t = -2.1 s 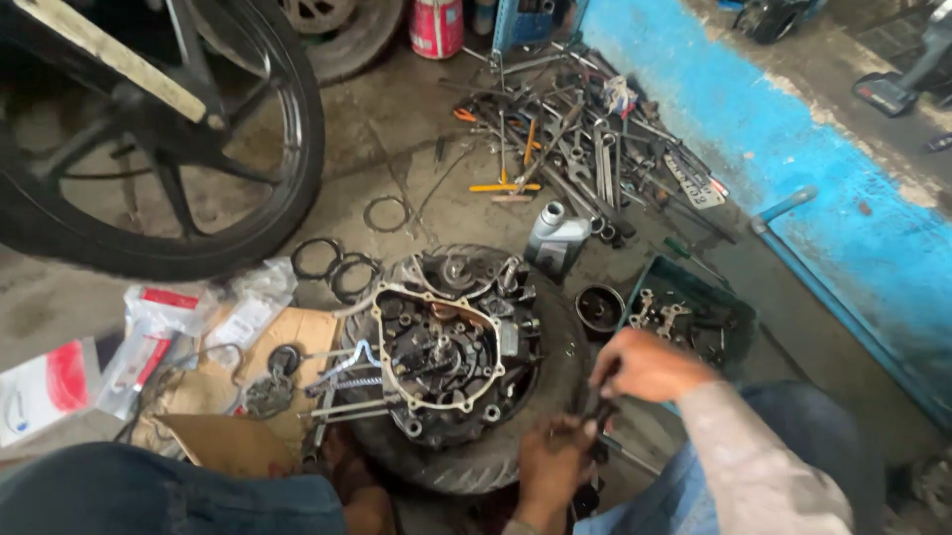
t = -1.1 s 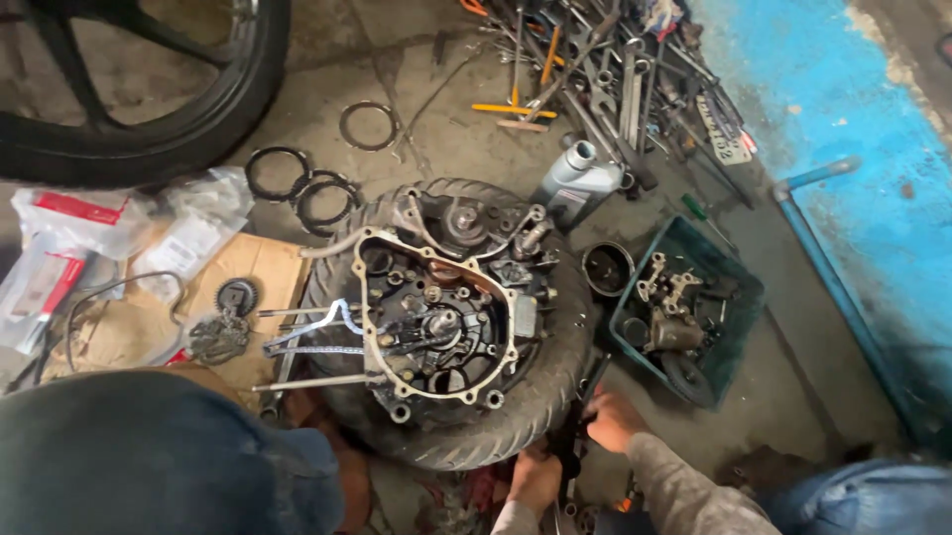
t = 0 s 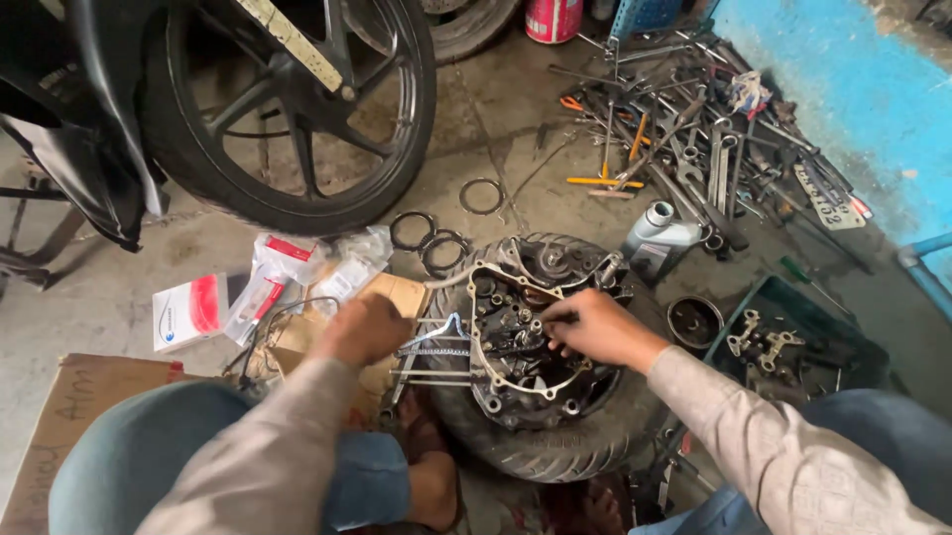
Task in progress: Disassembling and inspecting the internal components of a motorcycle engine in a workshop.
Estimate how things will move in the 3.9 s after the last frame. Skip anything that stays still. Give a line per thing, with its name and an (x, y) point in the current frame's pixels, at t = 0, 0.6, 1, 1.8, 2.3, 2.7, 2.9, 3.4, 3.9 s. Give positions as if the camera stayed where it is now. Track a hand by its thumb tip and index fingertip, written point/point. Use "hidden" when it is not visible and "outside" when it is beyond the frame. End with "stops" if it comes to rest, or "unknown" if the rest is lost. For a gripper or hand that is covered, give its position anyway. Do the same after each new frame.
metal timing chain: (440, 348) (453, 336) (445, 340) (437, 336) (435, 332) (436, 331) (441, 328) (421, 346) (436, 356)
left hand: (412, 323)/(395, 319) (419, 341)/(408, 329) (392, 327)/(391, 329) (376, 324)/(371, 313) (353, 322)/(348, 311) (352, 316)/(345, 310) (352, 312)/(340, 305) (328, 347)/(334, 333) (354, 348)/(357, 347)
right hand: (554, 331)/(542, 323) (546, 344)/(537, 328) (544, 347)/(536, 329) (543, 337)/(535, 324) (542, 338)/(524, 319) (538, 342)/(523, 322) (546, 337)/(529, 315) (556, 310)/(540, 297) (530, 359)/(521, 323)

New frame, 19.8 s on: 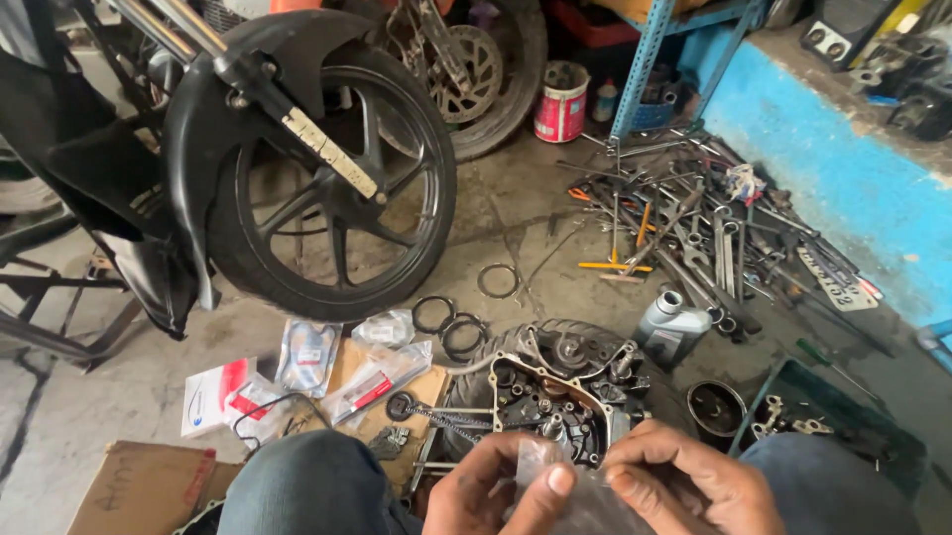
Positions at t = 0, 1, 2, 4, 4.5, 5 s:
curved black chain tensioner guide: hidden hidden hidden outside (761, 527) (598, 496)
clear plastic parts bag: (573, 495) (536, 483) (546, 488) hidden hidden hidden
left hand: (544, 462)/(539, 455) (524, 455)/(537, 459) (520, 458)/(514, 447) unknown
right hand: (613, 476)/(613, 467) (561, 498)/(570, 495) (580, 496)/(576, 476) outside (924, 484)/(878, 458) (634, 415)/(590, 387)

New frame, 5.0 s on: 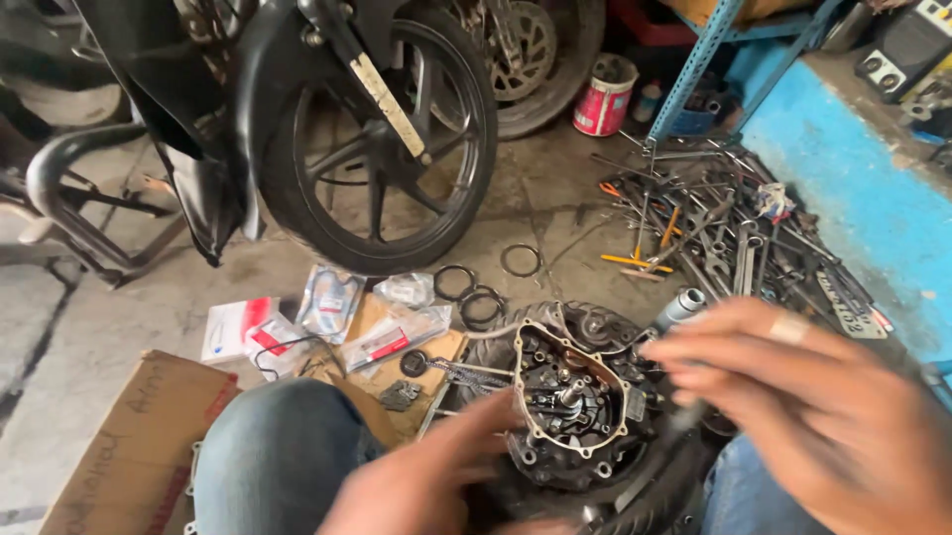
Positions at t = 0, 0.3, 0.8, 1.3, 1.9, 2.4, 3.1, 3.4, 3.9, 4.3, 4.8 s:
curved black chain tensioner guide: (666, 443) (556, 361) (522, 342) (512, 345) (524, 338) (519, 327) (530, 329) (500, 311) (389, 310) (442, 382) (451, 388)
right hand: (708, 375)/(666, 347) (599, 346)/(575, 298) (617, 377)/(603, 358) (618, 352)/(601, 335) (636, 359)/(625, 335) (633, 362)/(632, 343) (648, 352)/(644, 329) (640, 334)/(627, 309) (524, 444)/(513, 423) (570, 375)/(557, 373) (588, 367)/(575, 362)

